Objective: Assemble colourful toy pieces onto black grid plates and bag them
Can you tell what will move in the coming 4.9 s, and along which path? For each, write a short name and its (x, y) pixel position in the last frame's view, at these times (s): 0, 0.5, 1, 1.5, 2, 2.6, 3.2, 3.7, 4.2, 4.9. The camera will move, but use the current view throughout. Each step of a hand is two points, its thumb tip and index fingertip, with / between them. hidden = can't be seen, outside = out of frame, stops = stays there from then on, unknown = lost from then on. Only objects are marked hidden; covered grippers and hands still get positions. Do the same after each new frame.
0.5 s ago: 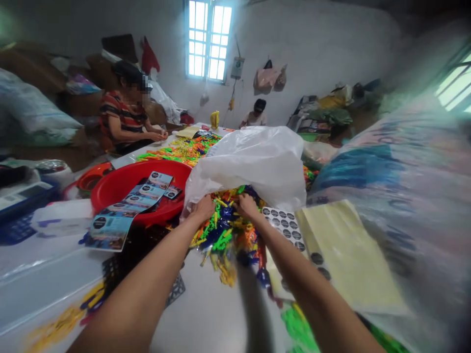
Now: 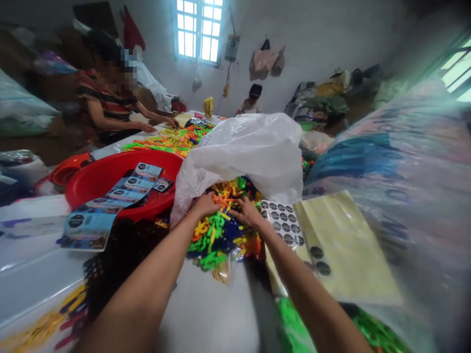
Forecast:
black grid plate: hidden hidden hidden (130, 281) outside outside outside outside outside outside
green toy figure: hidden (214, 336) (214, 336) (214, 336) (214, 336) (214, 336) (214, 336) (210, 326) outside outside
left hand: (224, 203)/(217, 193) (179, 250)/(178, 232) (156, 244)/(164, 240) (134, 255)/(149, 249) outside outside outside outside outside outside
right hand: (232, 210)/(235, 202) (229, 309)/(220, 286) (219, 330)/(211, 318) (224, 269)/(225, 263) outside outside outside (232, 319)/(225, 312) outside outside/(192, 337)

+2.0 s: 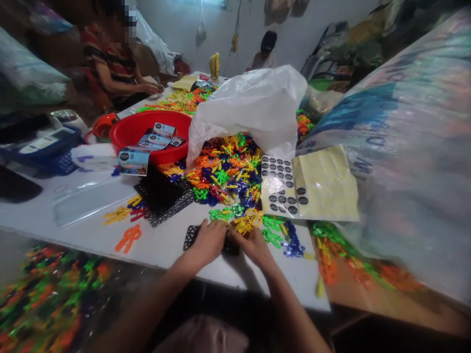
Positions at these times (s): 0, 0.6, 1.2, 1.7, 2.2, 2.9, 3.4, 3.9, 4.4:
black grid plate: (212, 241) (216, 244) (212, 235) (213, 251) (217, 252) (217, 254) (219, 247) (213, 243) (221, 248)
yellow toy figure: (247, 223) (198, 240) (187, 233) (184, 235) hidden hidden hidden hidden hidden
green toy figure: (223, 214) (223, 214) (223, 214) (215, 214) (203, 232) (195, 231) hidden hidden hidden
left hand: (221, 240)/(227, 232) (186, 256)/(192, 239) (193, 235)/(184, 215) (191, 233)/(193, 229) (188, 227)/(190, 219) (196, 230)/(198, 221) (196, 226)/(201, 222) stops
right hand: (232, 231)/(230, 231) (190, 249)/(188, 250) (189, 245)/(186, 240) (229, 215)/(225, 214) (202, 240)/(199, 231) (208, 227)/(204, 217) (208, 235)/(213, 235) (210, 229)/(219, 230) (203, 229)/(204, 230)

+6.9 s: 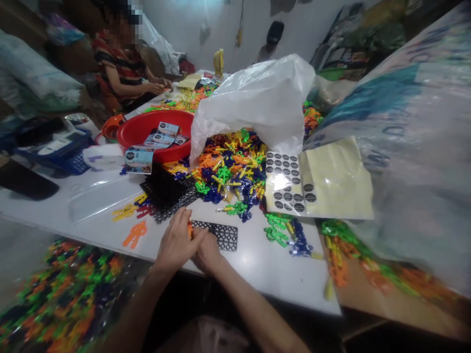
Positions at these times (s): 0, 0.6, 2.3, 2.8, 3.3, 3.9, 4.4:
black grid plate: (213, 235) (210, 237) hidden hidden hidden (219, 250) (220, 240)
green toy figure: (235, 208) (208, 216) hidden hidden hidden hidden hidden
green toy figure: hidden hidden hidden hidden (234, 211) (226, 216) (212, 217)
left hand: (202, 227)/(194, 212) (194, 225)/(197, 213) (194, 228)/(199, 220) unknown
right hand: (195, 244)/(194, 240) (218, 226)/(212, 223) (166, 240)/(167, 234) unknown

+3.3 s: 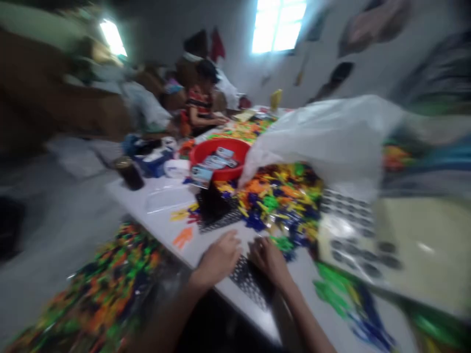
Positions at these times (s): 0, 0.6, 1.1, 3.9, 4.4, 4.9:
black grid plate: hidden (260, 278) (261, 268) hidden hidden (258, 264)
green toy figure: (280, 242) (269, 245) (255, 241) hidden hidden hidden
right hand: (252, 247)/(251, 242) (279, 262)/(278, 255) (247, 245)/(247, 249) unknown

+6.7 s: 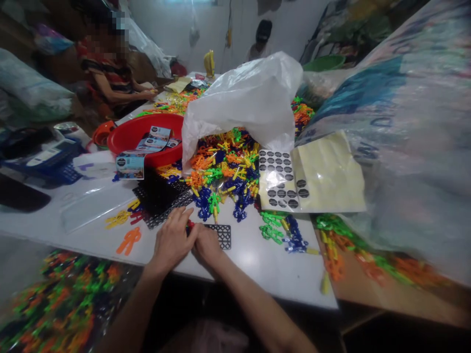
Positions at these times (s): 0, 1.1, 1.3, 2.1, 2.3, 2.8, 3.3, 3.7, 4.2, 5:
black grid plate: (208, 236) hidden hidden (206, 244) (212, 241) (208, 243) (207, 246) (220, 234) stops
red toy figure: (190, 227) hidden hidden (193, 237) (196, 236) hidden hidden hidden hidden hidden
green toy figure: (214, 201) (214, 201) (214, 201) (217, 204) (211, 214) (204, 225) hidden hidden hidden hidden
left hand: (197, 225)/(194, 210) (201, 231)/(203, 221) (201, 230)/(205, 218) (193, 220)/(195, 217) (194, 218)/(196, 209) (207, 226)/(200, 206) (195, 219)/(196, 216) (202, 220)/(205, 212) (206, 218)/(205, 210) (195, 217)/(202, 212)

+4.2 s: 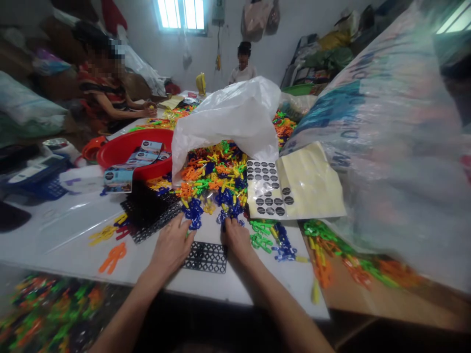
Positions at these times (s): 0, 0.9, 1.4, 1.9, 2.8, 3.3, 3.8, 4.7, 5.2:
black grid plate: (202, 257) (202, 257) (202, 257) (202, 257) (202, 257) (202, 257) (202, 257) (200, 240) (201, 252)
orange toy figure: hidden hidden hidden hidden hidden (209, 217) (212, 227) (187, 230) hidden
left hand: (191, 226)/(191, 218) (182, 226)/(190, 221) (187, 226)/(191, 220) (198, 245)/(195, 220) unknown

